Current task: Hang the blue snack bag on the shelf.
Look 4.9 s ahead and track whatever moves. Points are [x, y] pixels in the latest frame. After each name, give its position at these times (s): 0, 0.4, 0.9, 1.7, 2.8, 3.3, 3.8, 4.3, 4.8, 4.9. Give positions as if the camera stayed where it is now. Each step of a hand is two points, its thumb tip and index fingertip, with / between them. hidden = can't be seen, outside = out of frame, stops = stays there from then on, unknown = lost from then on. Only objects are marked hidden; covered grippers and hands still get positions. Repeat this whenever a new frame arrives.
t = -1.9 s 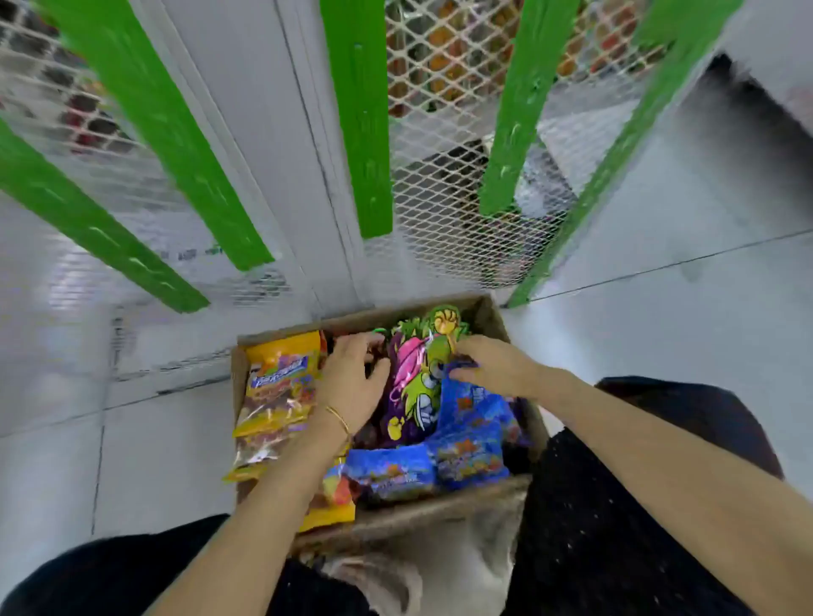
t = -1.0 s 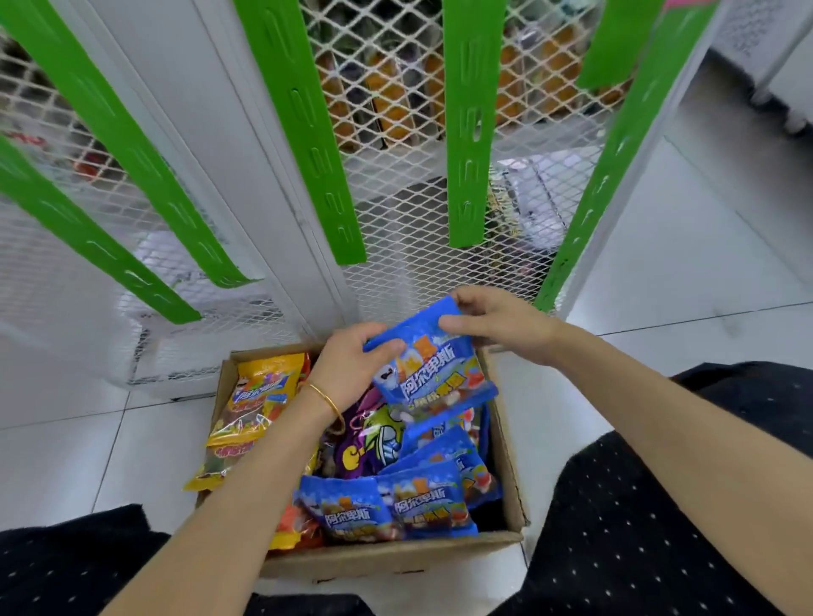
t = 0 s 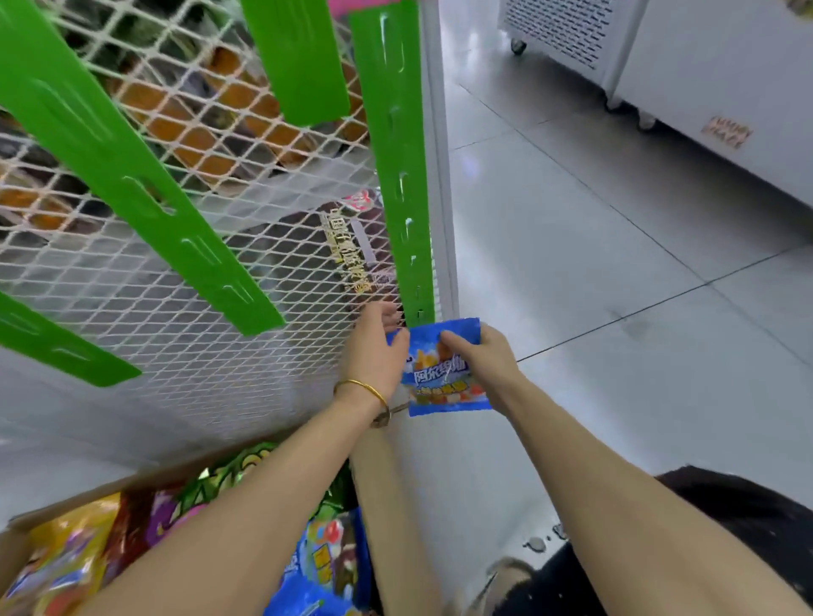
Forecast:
blue snack bag: [443, 368] [440, 362] [437, 364] [423, 372] [420, 389] stops
blue snack bag: [309, 599] [309, 599] [309, 599] [309, 599] [339, 462] [438, 344] [431, 346] [430, 361] [413, 370] [413, 370]
left hand: [399, 327]/[395, 307] [413, 326]/[408, 310] [414, 314]/[407, 338] [388, 351]/[389, 327] [310, 418]/[306, 430] [407, 303]/[397, 285] [415, 280]/[404, 314] [412, 289]/[400, 317] [288, 414]/[301, 384] [242, 443]/[259, 418]
right hand: [443, 340]/[444, 343] [437, 332]/[438, 331] [435, 324]/[436, 327] [444, 351]/[464, 347] [342, 403]/[343, 402] [443, 305]/[444, 307] [430, 296]/[429, 301] [435, 315]/[445, 321] [403, 401]/[401, 381] [342, 440]/[329, 430]

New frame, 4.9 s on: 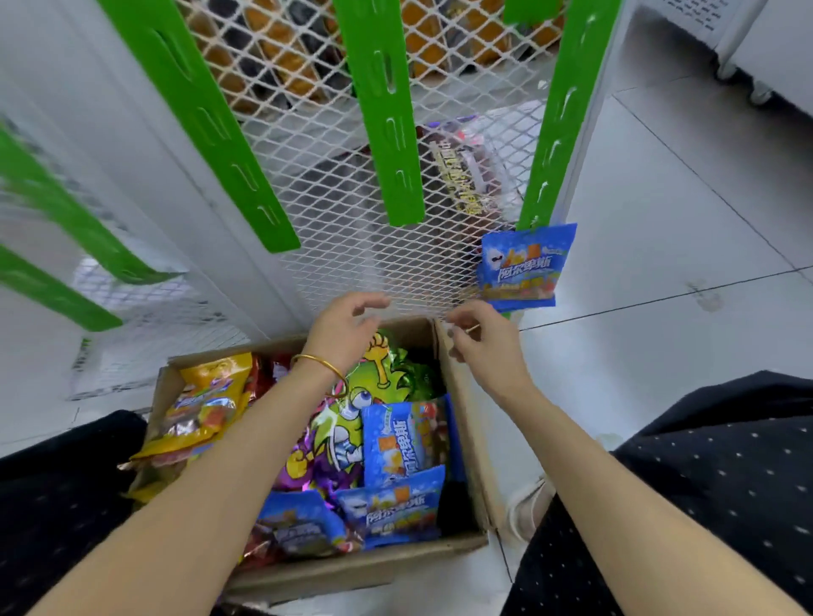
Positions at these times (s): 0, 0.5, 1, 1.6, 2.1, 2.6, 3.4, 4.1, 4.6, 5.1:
blue snack bag: [406, 439] [401, 434] [454, 305] [554, 233] [544, 242] [537, 262] stops
blue snack bag: [394, 508] [394, 508] [394, 508] [394, 508] [394, 508] [394, 508] [395, 498] [548, 251] [560, 202] [548, 224]
left hand: [377, 315]/[390, 299] [361, 347]/[370, 345] [430, 279]/[433, 277] [553, 161]/[542, 191] [552, 155]/[542, 194] [485, 224]/[490, 193] [316, 404]/[322, 403] [528, 176]/[523, 155] [569, 120]/[551, 164] [557, 134]/[543, 172]
right hand: [454, 328]/[447, 317] [400, 397]/[403, 399] [472, 268]/[473, 260] [566, 187]/[574, 187] [562, 198]/[576, 208] [569, 239]/[599, 236] [385, 464]/[388, 462] [568, 190]/[580, 187] [587, 134]/[594, 141] [577, 167]/[583, 178]

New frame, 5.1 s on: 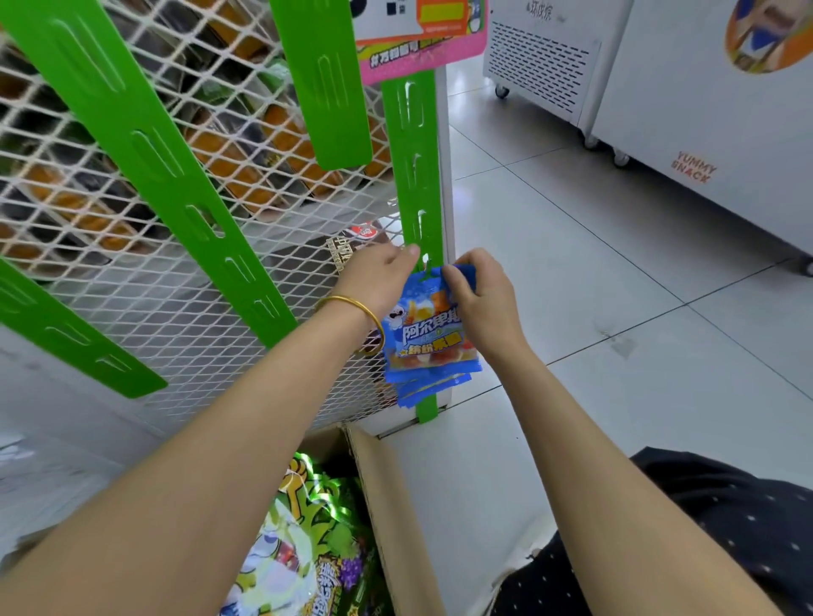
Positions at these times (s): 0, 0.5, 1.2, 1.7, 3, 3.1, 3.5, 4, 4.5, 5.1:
blue snack bag: outside outside outside [307, 455] [424, 272] [427, 277] [424, 290] [425, 287] [421, 292] [428, 285]
left hand: [415, 243]/[412, 277] [268, 426]/[276, 387] outside [265, 431]/[267, 440] [416, 196]/[419, 228] [417, 195]/[422, 227] [416, 195]/[411, 228] [417, 198]/[412, 220] [385, 247]/[394, 235] [164, 445]/[177, 410]
right hand: [445, 266]/[452, 276] [356, 397]/[353, 377] outside [303, 406]/[313, 415] [438, 204]/[444, 214] [440, 206]/[448, 217] [437, 225]/[448, 238] [439, 213]/[449, 224] [444, 236]/[452, 242] [309, 430]/[319, 398]

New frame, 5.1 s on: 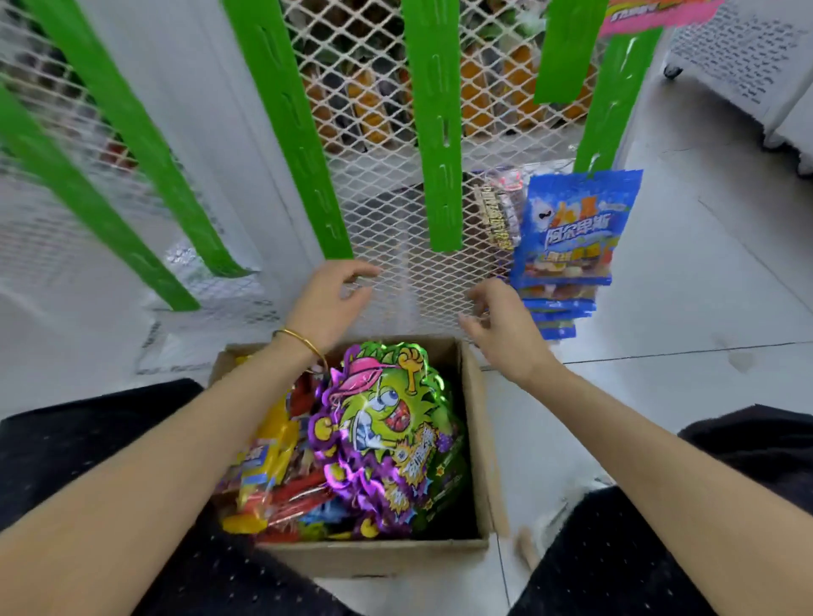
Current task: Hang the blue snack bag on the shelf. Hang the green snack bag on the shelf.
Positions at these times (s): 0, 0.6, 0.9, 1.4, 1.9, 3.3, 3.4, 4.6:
green cartoon snack bag: [385, 417] [385, 417] [422, 410] [415, 400] [456, 256] [453, 265] [454, 265] [572, 148]
left hand: [366, 290]/[377, 270] [326, 358]/[331, 350] [390, 379]/[379, 352] [393, 338]/[392, 340] [439, 175]/[434, 178] [450, 181]/[438, 213] [451, 180]/[439, 212] outside
right hand: [459, 313]/[469, 293] [396, 369]/[386, 327] [413, 370]/[404, 323] [411, 350]/[415, 343] [464, 222]/[463, 216] [462, 201]/[467, 204] [463, 201]/[468, 203] [618, 2]/[636, 3]

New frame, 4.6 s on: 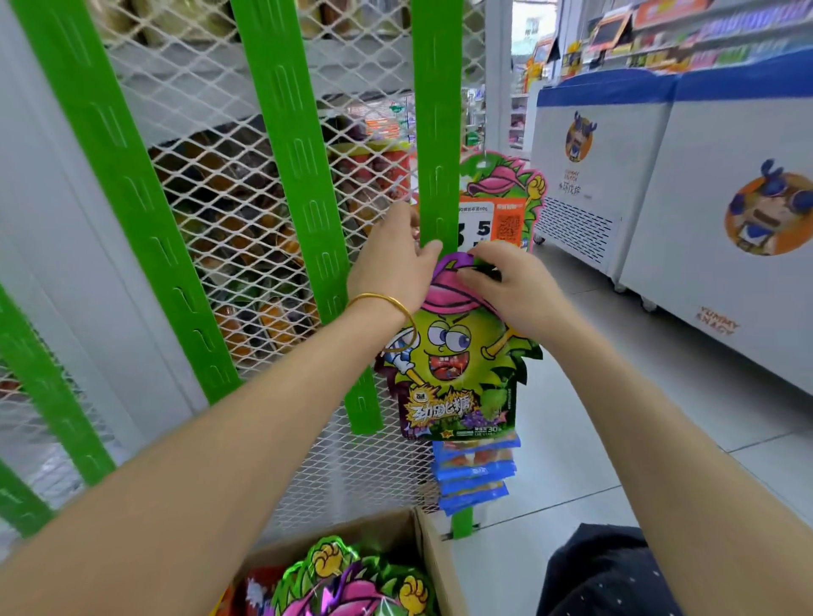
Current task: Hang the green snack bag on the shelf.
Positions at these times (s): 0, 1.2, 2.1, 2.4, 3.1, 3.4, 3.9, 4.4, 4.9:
green cartoon snack bag: [451, 349] [442, 361] [451, 415] stops
green cartoon snack bag: [362, 599] [362, 599] [362, 599] outside [390, 391] [440, 288] [439, 274] [438, 305] [426, 348]
left hand: [438, 233]/[419, 216] [428, 265]/[429, 262] [299, 571]/[310, 563] [318, 595]/[320, 563] [398, 261]/[400, 240] [436, 190]/[426, 190] [445, 181]/[428, 203] [435, 235]/[428, 251] [313, 430]/[323, 393]
right hand: [454, 267]/[465, 269] [448, 291]/[471, 284] [364, 596]/[359, 554] [339, 579]/[340, 566] [438, 321]/[446, 330] [466, 235]/[469, 239] [458, 210]/[465, 212] [458, 242]/[471, 248] [361, 477]/[367, 451]

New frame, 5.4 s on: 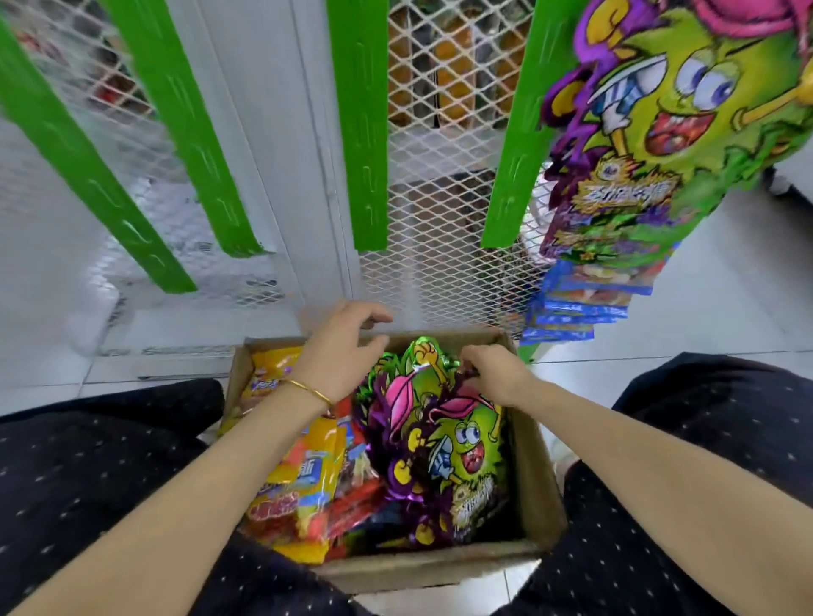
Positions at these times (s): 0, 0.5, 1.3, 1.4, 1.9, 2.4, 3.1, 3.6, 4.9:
green cartoon snack bag: [464, 447] [475, 395] outside outside outside [750, 31] [735, 29] stops
green cartoon snack bag: [406, 387] [406, 387] [406, 387] [406, 387] [406, 387] [406, 387] [406, 387] [406, 387] [462, 375]
left hand: [384, 332]/[393, 313] [455, 342]/[461, 343] outside outside outside outside outside [356, 317]/[374, 297] [449, 312]/[457, 314]
right hand: [463, 383]/[463, 366] [493, 324]/[490, 324] outside outside outside outside outside [452, 363]/[456, 345] [473, 320]/[463, 296]

